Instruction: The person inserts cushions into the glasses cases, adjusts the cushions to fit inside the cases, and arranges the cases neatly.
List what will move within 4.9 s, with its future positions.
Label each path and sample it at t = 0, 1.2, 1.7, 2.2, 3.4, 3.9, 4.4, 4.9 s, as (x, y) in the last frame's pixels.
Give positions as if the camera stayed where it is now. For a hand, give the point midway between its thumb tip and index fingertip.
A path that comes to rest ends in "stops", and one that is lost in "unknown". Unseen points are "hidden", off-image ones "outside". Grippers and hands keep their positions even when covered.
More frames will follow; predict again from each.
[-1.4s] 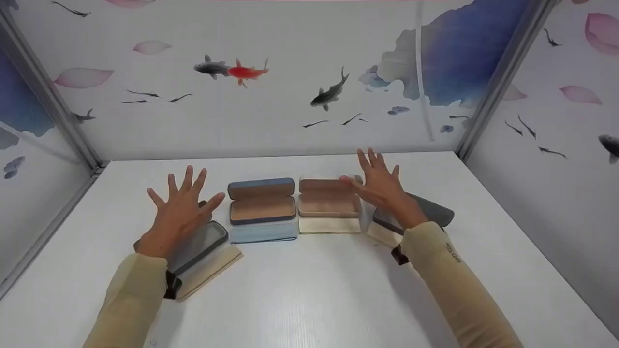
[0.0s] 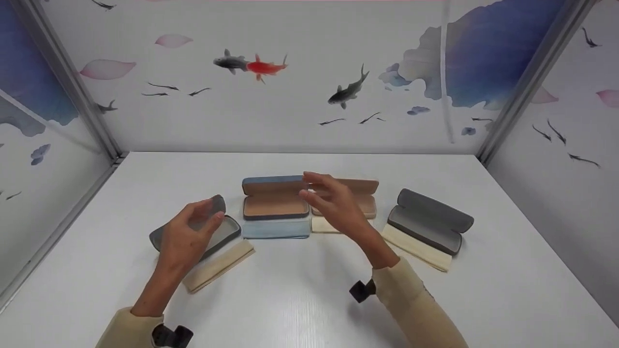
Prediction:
folded beige cloth: (220, 266) (220, 266) (220, 266) (220, 266) (217, 267) (213, 261) (208, 255) (204, 247)
left hand: (224, 209) (188, 261) (186, 272) (187, 279) (194, 280) (187, 269) (184, 263) (179, 256)
right hand: (307, 186) (254, 222) (251, 234) (253, 241) (252, 251) (247, 246) (243, 235) (238, 226)

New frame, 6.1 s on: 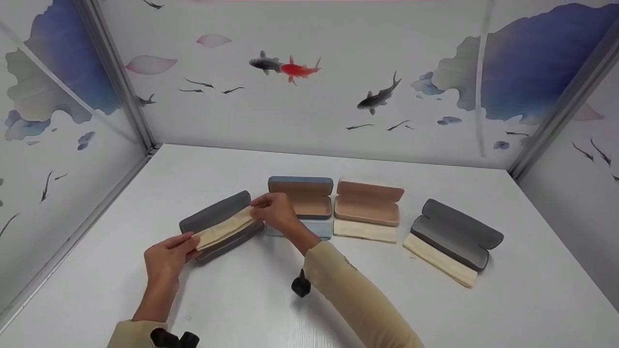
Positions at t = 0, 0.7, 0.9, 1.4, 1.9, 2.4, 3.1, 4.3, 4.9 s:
left hand: (204, 236) (204, 241) (204, 242) (205, 243) (204, 242) (201, 242) (181, 239) (189, 232) (191, 230)
right hand: (256, 209) (255, 212) (255, 213) (257, 214) (258, 213) (258, 212) (257, 193) (248, 198) (250, 201)

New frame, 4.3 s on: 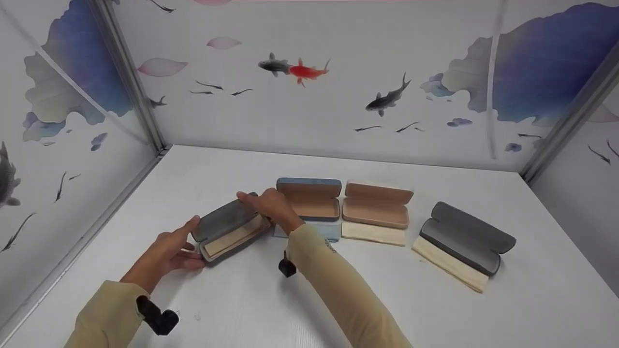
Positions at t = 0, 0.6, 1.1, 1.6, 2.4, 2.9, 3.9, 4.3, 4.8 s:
gray glasses case: (230, 230) (232, 232) (233, 233) (235, 234) (235, 235) (236, 237) (240, 238) stops
left hand: (199, 233) (201, 231) (202, 232) (205, 238) (209, 242) (212, 249) (206, 249) (194, 238) (220, 222)
right hand: (256, 199) (259, 203) (259, 207) (259, 211) (262, 217) (265, 221) (264, 224) (268, 217) (287, 207)

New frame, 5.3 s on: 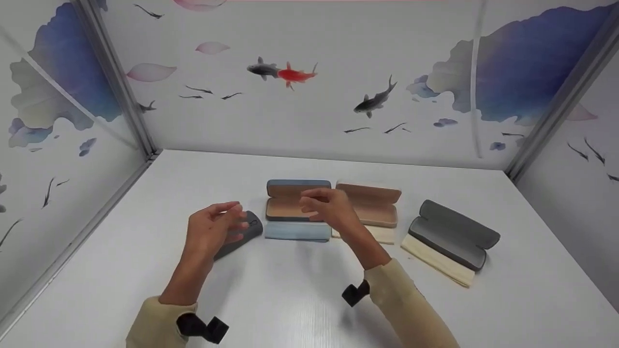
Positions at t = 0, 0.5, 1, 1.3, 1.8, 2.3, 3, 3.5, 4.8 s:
folded light blue cloth: (297, 231) (297, 231) (297, 231) (297, 231) (297, 231) (298, 232) (298, 231) (296, 219) (298, 199)
left hand: (245, 206) (275, 194) (276, 207) (278, 211) (276, 217) (272, 226) (272, 233) (273, 214) (275, 197)
right hand: (305, 199) (326, 194) (329, 205) (329, 213) (328, 224) (329, 230) (330, 227) (328, 215) (331, 195)

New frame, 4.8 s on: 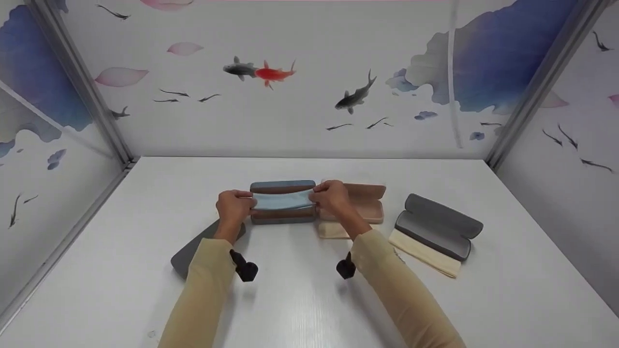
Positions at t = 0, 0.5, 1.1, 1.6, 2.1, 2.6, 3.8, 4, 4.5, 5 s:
left hand: (259, 199) (260, 203) (258, 205) (255, 204) (251, 191) (256, 178) (260, 189) (262, 190) (259, 195) (260, 199)

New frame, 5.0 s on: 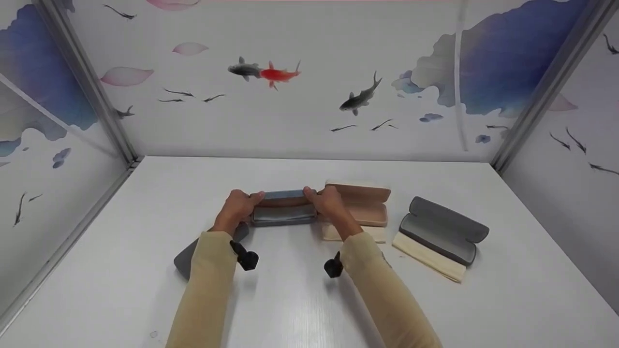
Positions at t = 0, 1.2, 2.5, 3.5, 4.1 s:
left hand: (264, 200) (265, 208) (263, 211) (261, 193) (287, 186)
right hand: (317, 191) (315, 206) (314, 207) (321, 201) (344, 199)

